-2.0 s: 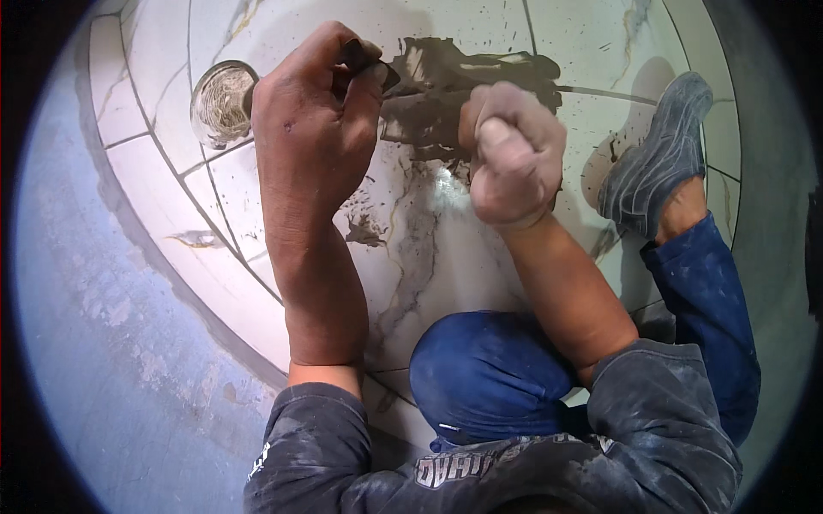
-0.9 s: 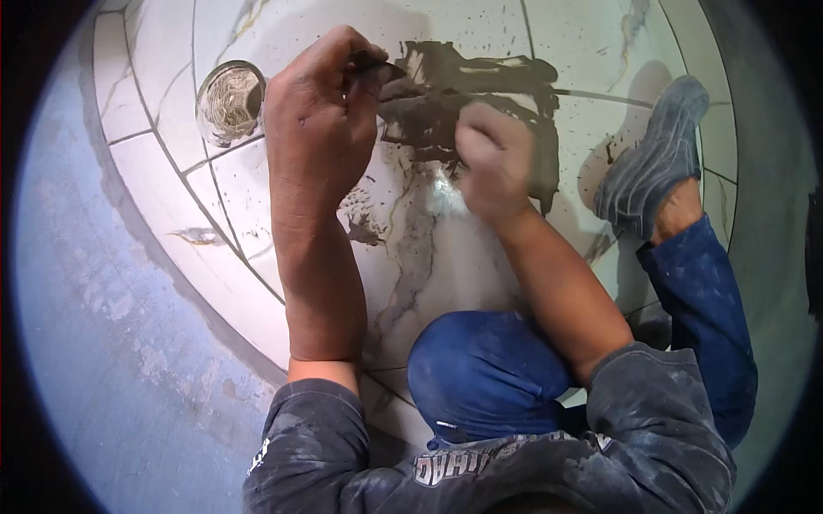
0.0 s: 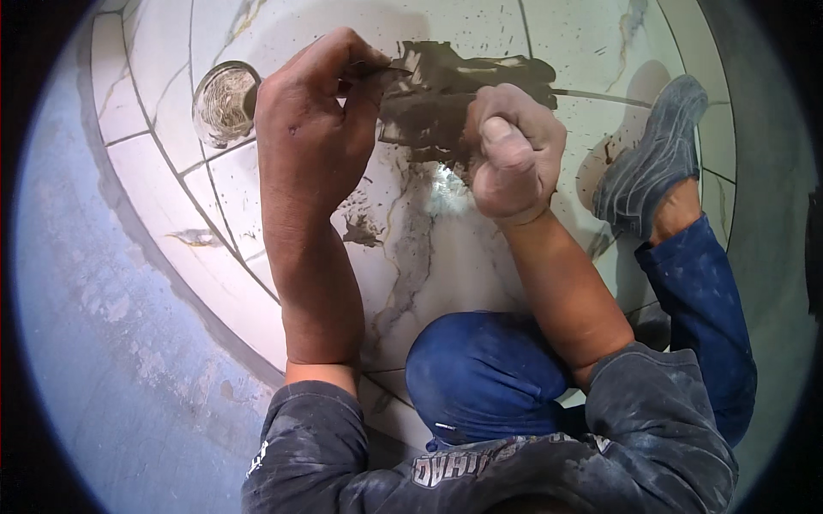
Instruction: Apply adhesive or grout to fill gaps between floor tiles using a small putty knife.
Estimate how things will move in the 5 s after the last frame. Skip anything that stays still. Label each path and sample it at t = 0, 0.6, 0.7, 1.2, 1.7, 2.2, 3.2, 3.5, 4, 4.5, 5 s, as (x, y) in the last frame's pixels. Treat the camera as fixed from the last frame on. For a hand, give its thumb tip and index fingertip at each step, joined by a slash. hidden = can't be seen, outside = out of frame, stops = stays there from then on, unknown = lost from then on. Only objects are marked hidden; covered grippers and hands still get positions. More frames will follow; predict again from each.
small dark putty knife: (379, 69) (393, 97) (397, 89) (379, 75) (376, 64) (377, 79) (406, 103) (387, 71) (377, 63) (382, 53) (460, 66)
left hand: (376, 71)/(374, 61) (396, 102)/(392, 92) (394, 89)/(391, 80) (376, 69)/(379, 56) (372, 67)/(370, 54) (375, 70)/(371, 54) (399, 91)/(401, 78) (384, 69)/(383, 58) (375, 61)/(373, 47) (380, 61)/(376, 50) (456, 65)/(462, 55)
right hand: (475, 114)/(480, 137) (486, 123)/(485, 145) (499, 126)/(490, 148) (481, 127)/(487, 150) (485, 147)/(489, 164) (466, 132)/(472, 150) (490, 148)/(485, 163) (495, 153)/(493, 166) (489, 129)/(482, 145) (501, 104)/(490, 124) (670, 146)/(654, 163)

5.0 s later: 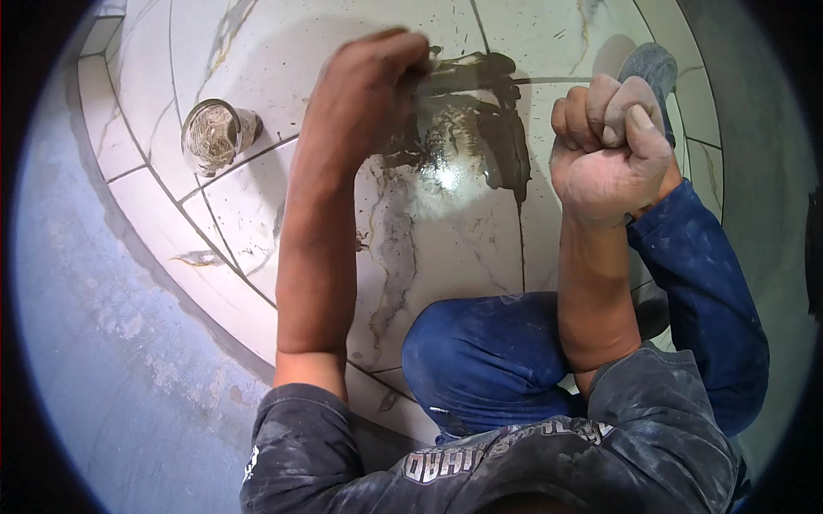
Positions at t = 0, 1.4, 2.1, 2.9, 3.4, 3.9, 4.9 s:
small dark putty knife: (418, 71) (341, 104) (330, 109) (338, 102) (339, 108) (334, 104) (335, 113)
left hand: (414, 70)/(418, 61) (341, 107)/(332, 104) (337, 107)/(328, 100) (341, 105)/(336, 97) stops
right hand: (629, 115)/(615, 136) (443, 102)/(439, 118) (451, 96)/(439, 113) (466, 83)/(452, 100) (467, 84)/(458, 102) (468, 80)/(450, 98) (457, 85)/(446, 103)

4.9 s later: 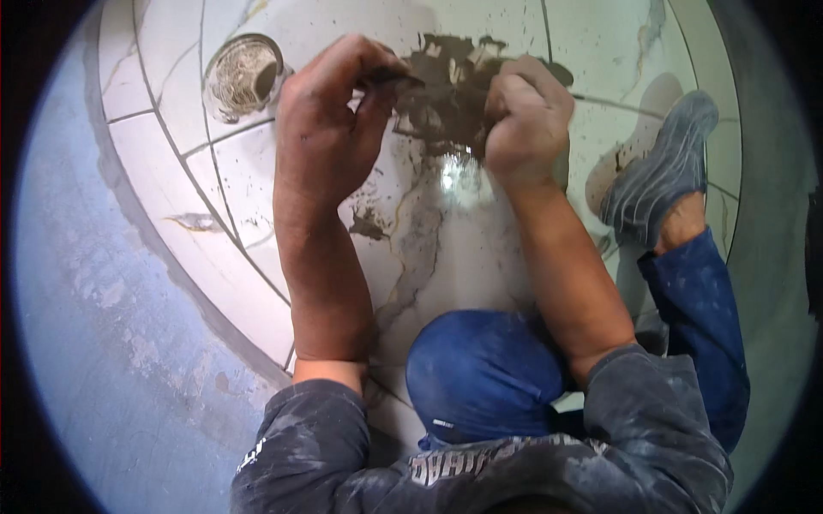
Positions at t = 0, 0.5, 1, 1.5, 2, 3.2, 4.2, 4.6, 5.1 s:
small dark putty knife: (391, 81) (391, 65) (381, 89) (373, 83) (380, 76) (394, 78) (391, 70) (392, 75) (386, 79)
left hand: (398, 78)/(397, 63) (384, 83)/(391, 69) (361, 91)/(361, 81) (353, 84)/(349, 75) (354, 87)/(353, 75) (391, 70)/(390, 59) (384, 78)/(385, 67) (391, 76)/(390, 65) (385, 86)/(389, 73)
right hand: (532, 83)/(514, 98) (547, 88)/(524, 100) (492, 96)/(493, 116) (473, 97)/(473, 114) (475, 95)/(480, 113) (511, 95)/(506, 116) (516, 100)/(506, 116) (506, 110)/(510, 131) (503, 114)/(504, 135)

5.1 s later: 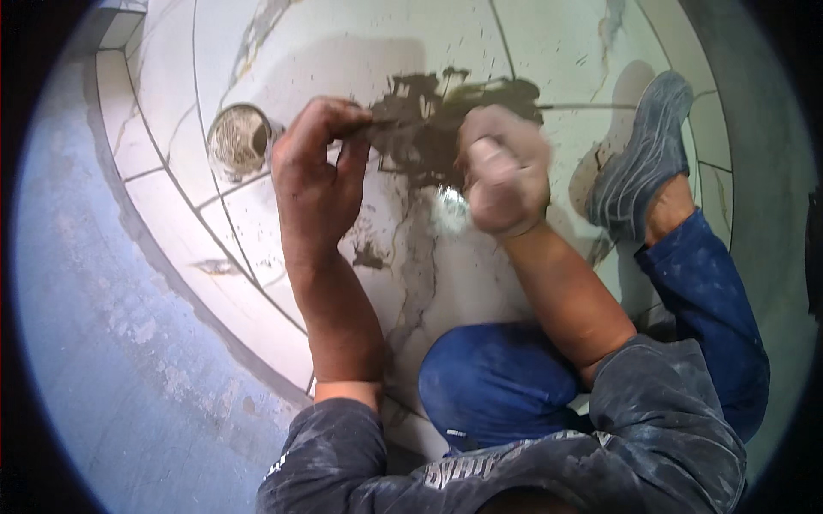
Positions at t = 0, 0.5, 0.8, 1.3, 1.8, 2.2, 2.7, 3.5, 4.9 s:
small dark putty knife: (363, 127) (366, 129) (365, 125) (360, 127) (366, 124) (367, 129) (367, 127) (371, 122) (395, 143)
left hand: (363, 133)/(363, 122) (366, 127)/(364, 118) (365, 127)/(362, 116) (360, 132)/(360, 123) (364, 127)/(364, 117) (369, 129)/(368, 120) (363, 125)/(364, 116) (366, 120)/(367, 111) (386, 145)/(375, 121)
right hand: (465, 143)/(474, 160) (463, 130)/(476, 147) (476, 134)/(483, 147) (504, 123)/(492, 140) (514, 129)/(499, 146) (475, 114)/(473, 131) (468, 115)/(469, 127) (471, 128)/(478, 147) (712, 157)/(677, 182)

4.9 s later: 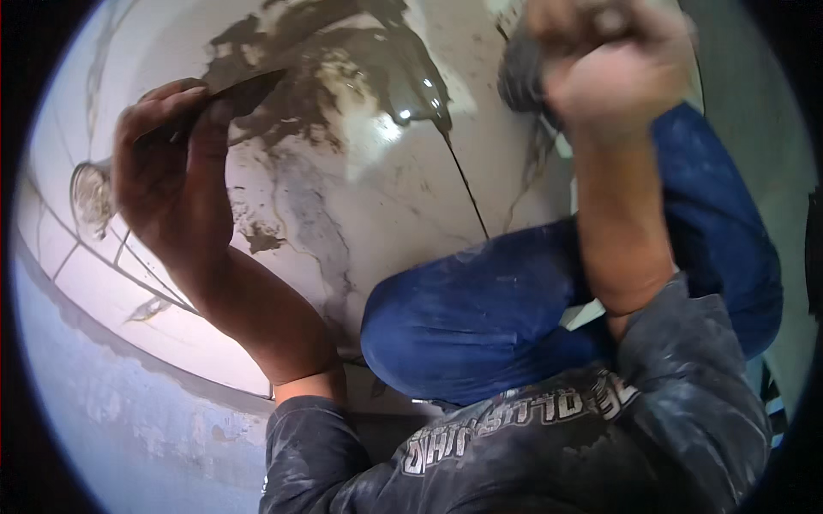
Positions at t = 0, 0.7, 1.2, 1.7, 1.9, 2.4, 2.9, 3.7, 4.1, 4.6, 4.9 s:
small dark putty knife: (219, 105) (406, 78) (451, 71) (401, 72) (347, 44) (325, 67) (317, 76) (190, 176) (104, 160) (86, 165) (128, 136)
left hand: (214, 113)/(184, 97) (392, 70)/(413, 60) (451, 68)/(441, 57) (401, 56)/(381, 61) (348, 42)/(328, 49) (347, 51)/(329, 54) (317, 74)/(306, 73) (184, 186)/(170, 197) (89, 185)/(71, 194) (74, 196)/(57, 205) (126, 128)/(107, 125)

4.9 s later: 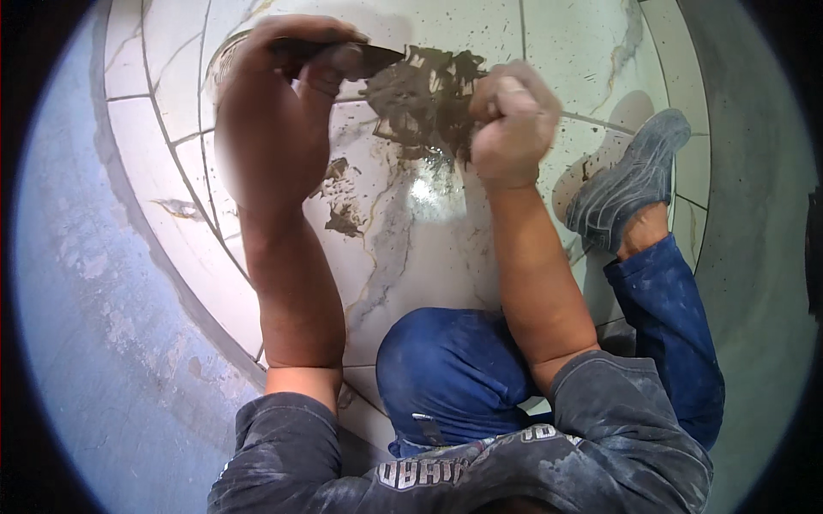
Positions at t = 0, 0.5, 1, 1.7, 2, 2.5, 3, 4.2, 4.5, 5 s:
small dark putty knife: (345, 55) (369, 89) (367, 82) (369, 75) (371, 81) (371, 89) (379, 74) (378, 89) (384, 78) (400, 74)
left hand: (346, 46)/(339, 26) (364, 84)/(375, 74) (367, 70)/(377, 60) (365, 74)/(376, 60) (362, 77)/(376, 63) (370, 74)/(382, 64) (374, 83)/(388, 70) (372, 68)/(386, 55) (375, 76)/(390, 63) (370, 77)/(390, 62)
right hand: (507, 85)/(495, 108) (497, 93)/(481, 114) (495, 96)/(484, 120) (491, 106)/(480, 126) (506, 116)/(490, 129) (506, 111)/(491, 126) (506, 114)/(491, 132) (493, 96)/(478, 113) (500, 102)/(481, 119) (496, 99)/(487, 124)

